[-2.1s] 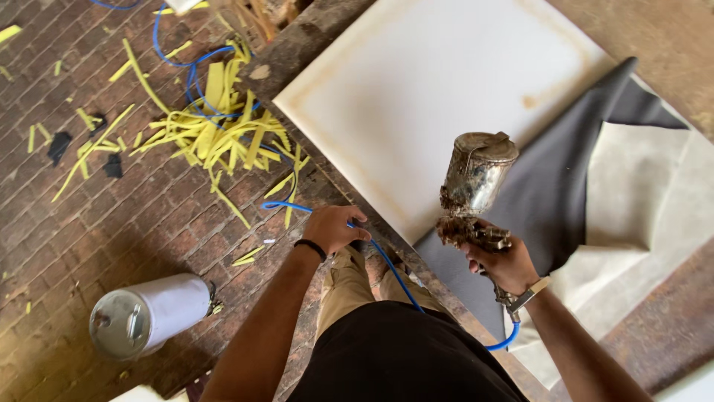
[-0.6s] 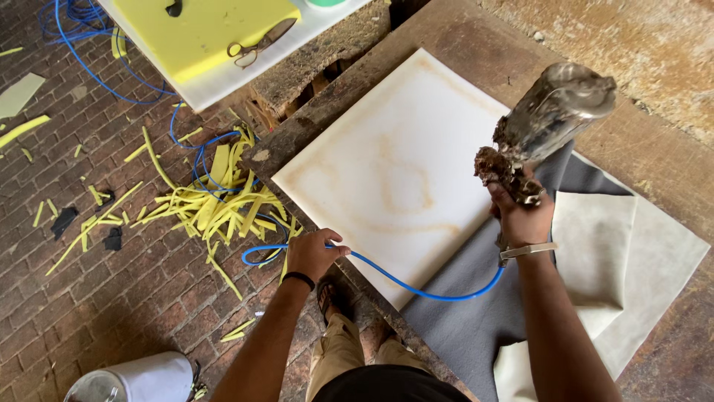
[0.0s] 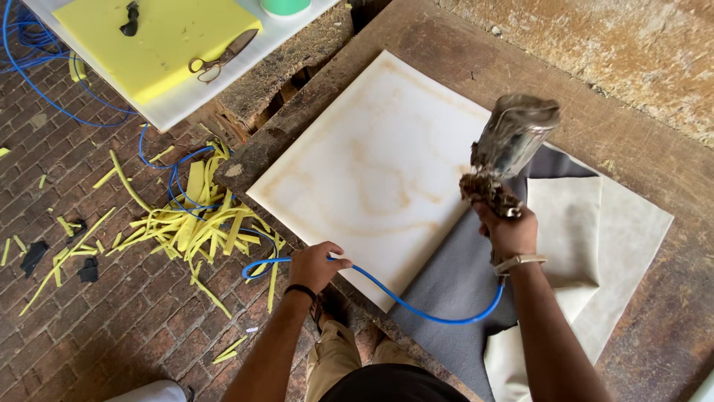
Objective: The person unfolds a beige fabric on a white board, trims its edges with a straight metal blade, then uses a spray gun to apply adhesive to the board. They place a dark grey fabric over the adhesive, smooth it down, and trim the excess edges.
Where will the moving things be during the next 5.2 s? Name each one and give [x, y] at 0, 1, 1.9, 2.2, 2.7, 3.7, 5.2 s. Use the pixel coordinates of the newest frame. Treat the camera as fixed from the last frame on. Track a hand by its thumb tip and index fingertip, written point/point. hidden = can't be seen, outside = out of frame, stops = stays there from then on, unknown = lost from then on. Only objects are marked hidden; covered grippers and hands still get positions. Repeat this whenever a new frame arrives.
metal spray gun: [500, 168] [482, 163] [394, 125] [356, 94] [335, 78] [294, 86] [294, 86]
blue air hose: [396, 299] [387, 302] [331, 277] [273, 230] [224, 181] [207, 178] [207, 178]
left hand: [352, 265]/[339, 254] [341, 266]/[330, 254] [277, 254]/[270, 242] [230, 208]/[228, 200] [205, 156]/[208, 154] [280, 153]/[287, 153] [536, 327]/[532, 313]
right hand: [479, 204]/[488, 191] [461, 200]/[467, 182] [387, 168]/[398, 150] [347, 130]/[357, 129] [325, 104]/[335, 112] [368, 179]/[374, 177] [564, 248]/[576, 227]

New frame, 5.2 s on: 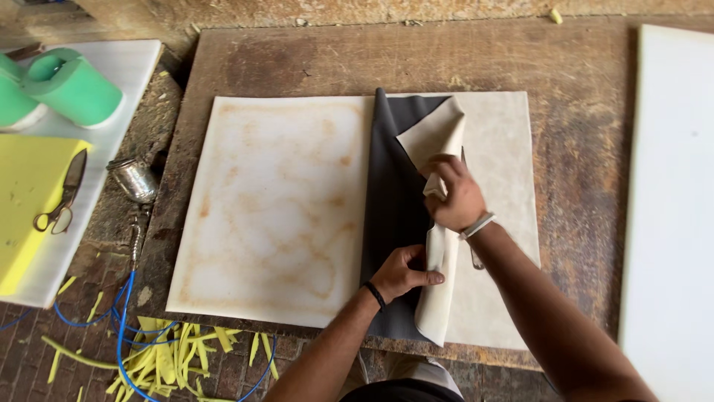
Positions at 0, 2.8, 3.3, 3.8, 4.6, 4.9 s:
beige fabric with dark grey backing: [446, 212] [344, 201] [307, 201] [312, 205] [349, 229] [378, 221]
left hand: [441, 279]/[438, 264] [189, 273]/[183, 278] [194, 270]/[186, 281] [196, 266]/[185, 270] [229, 248]/[215, 227] [272, 256]/[255, 227]

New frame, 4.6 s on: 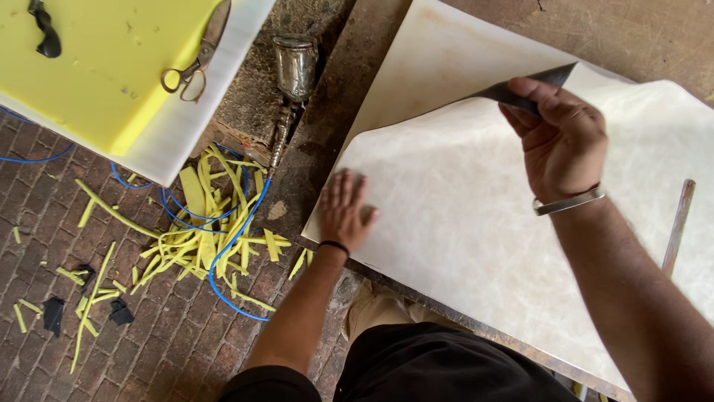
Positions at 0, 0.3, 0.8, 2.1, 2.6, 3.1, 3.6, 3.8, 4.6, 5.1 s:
beige fabric with dark grey backing: [524, 229] [544, 221] [553, 191] [547, 171] stops
left hand: [378, 205]/[360, 171] [416, 224]/[411, 188] [460, 141]/[460, 104] outside outside [499, 105]/[499, 66] [460, 162]/[454, 127] [402, 173]/[388, 138] [408, 205]/[389, 168] [452, 208]/[446, 169]
right hand: [552, 95]/[525, 83] [495, 157]/[490, 119] [426, 128]/[434, 106] [541, 13]/outside [606, 59]/[645, 42] [579, 136]/[622, 130] [528, 179]/[569, 165] [567, 236]/[616, 235] [520, 267]/[568, 255] [507, 233]/[548, 210]

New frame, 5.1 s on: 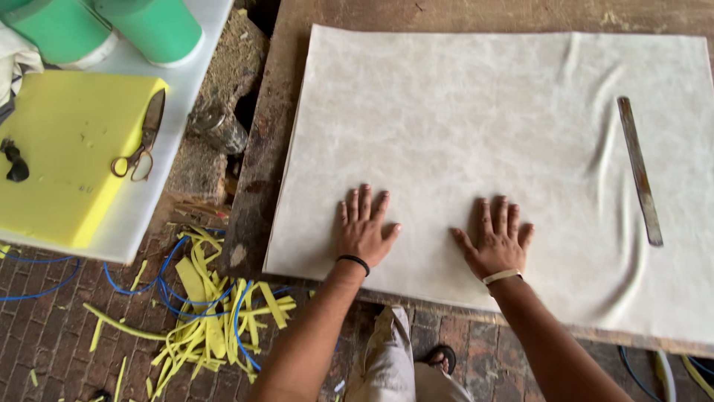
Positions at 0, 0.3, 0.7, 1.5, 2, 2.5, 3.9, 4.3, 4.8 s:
straight metal blade: [639, 171] [639, 171] [639, 171] [639, 171] [613, 150] [499, 192] [334, 143] [317, 186] [299, 248]
left hand: [397, 222]/[381, 189] [399, 137]/[379, 105] [377, 61]/[357, 37] [395, 77]/[375, 54] [422, 252]/[412, 216] [304, 250]/[298, 236] [294, 187]/[296, 180] [288, 188]/[294, 179] [247, 257]/[252, 246]
right hand: [456, 230]/[489, 197] [442, 143]/[473, 116] [447, 65]/[481, 38] [518, 131]/[558, 110] [605, 203]/[636, 184] [472, 223]/[481, 218] [310, 179]/[321, 165] [291, 234]/[304, 216] [272, 307]/[283, 291]

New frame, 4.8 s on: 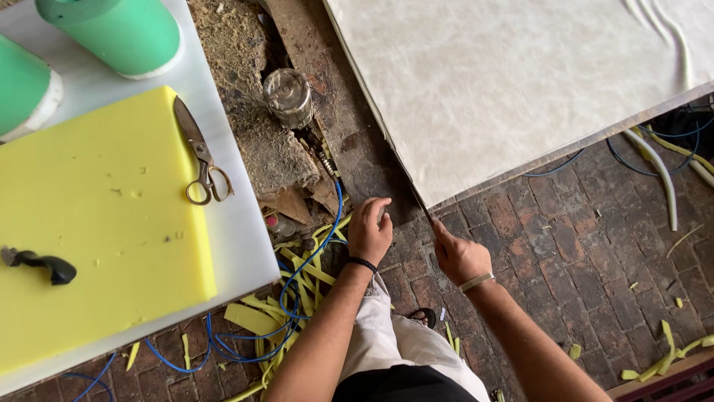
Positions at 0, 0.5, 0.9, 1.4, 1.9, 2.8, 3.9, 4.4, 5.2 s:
beige fabric with dark grey backing: [535, 61] [535, 61] [535, 61] [535, 61] [535, 61] [535, 61] [465, 54] [508, 20] [450, 61]
straight metal blade: [411, 184] [436, 209] [411, 168] [409, 156] [405, 161] [546, 82] outside stops
left hand: [385, 213]/[386, 199] [401, 206]/[399, 200] [407, 183]/[414, 182] [407, 182]/[410, 184] [406, 183]/[410, 187] [436, 129]/[423, 97] [535, 78]/[512, 47] [530, 27]/[518, 11] [303, 110]/[263, 100]
right hand: [436, 239]/[434, 220] [452, 269]/[453, 246] [436, 222]/[434, 202] [430, 207]/[426, 189] [430, 211]/[426, 193] [534, 133]/[546, 129] [640, 6]/[641, 5] outside [441, 149]/[426, 129]

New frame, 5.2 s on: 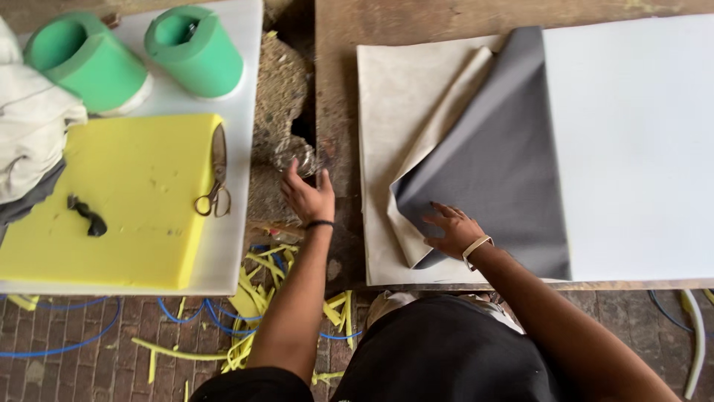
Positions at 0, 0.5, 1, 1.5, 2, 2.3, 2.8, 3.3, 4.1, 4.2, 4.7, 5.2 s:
metal spray gun: [298, 160] [292, 156] [359, 132] [635, 62] [711, 15] outside outside outside outside outside outside outside
blue air hose: [335, 336] [335, 336] [369, 291] [477, 262] [521, 225] [536, 223] [594, 202] [613, 238] [562, 346] [546, 333] [539, 323] [570, 319]
left hand: [325, 171]/[293, 159] [315, 161]/[268, 137] [371, 100]/[304, 34] [480, 255]/[485, 257] [508, 234]/[504, 248] [526, 250]/[519, 264] [584, 220]/[570, 230] [597, 222]/[586, 226] [611, 277]/[595, 263] [604, 278]/[589, 262] [562, 281]/[542, 263] [579, 274]/[560, 255]
right hand: [426, 243]/[424, 219] [421, 254]/[414, 228] [349, 212]/[388, 155] [577, 107]/[574, 106] [647, 64]/[649, 67] [693, 41]/[696, 43] outside outside outside outside [690, 226]/[689, 204] outside

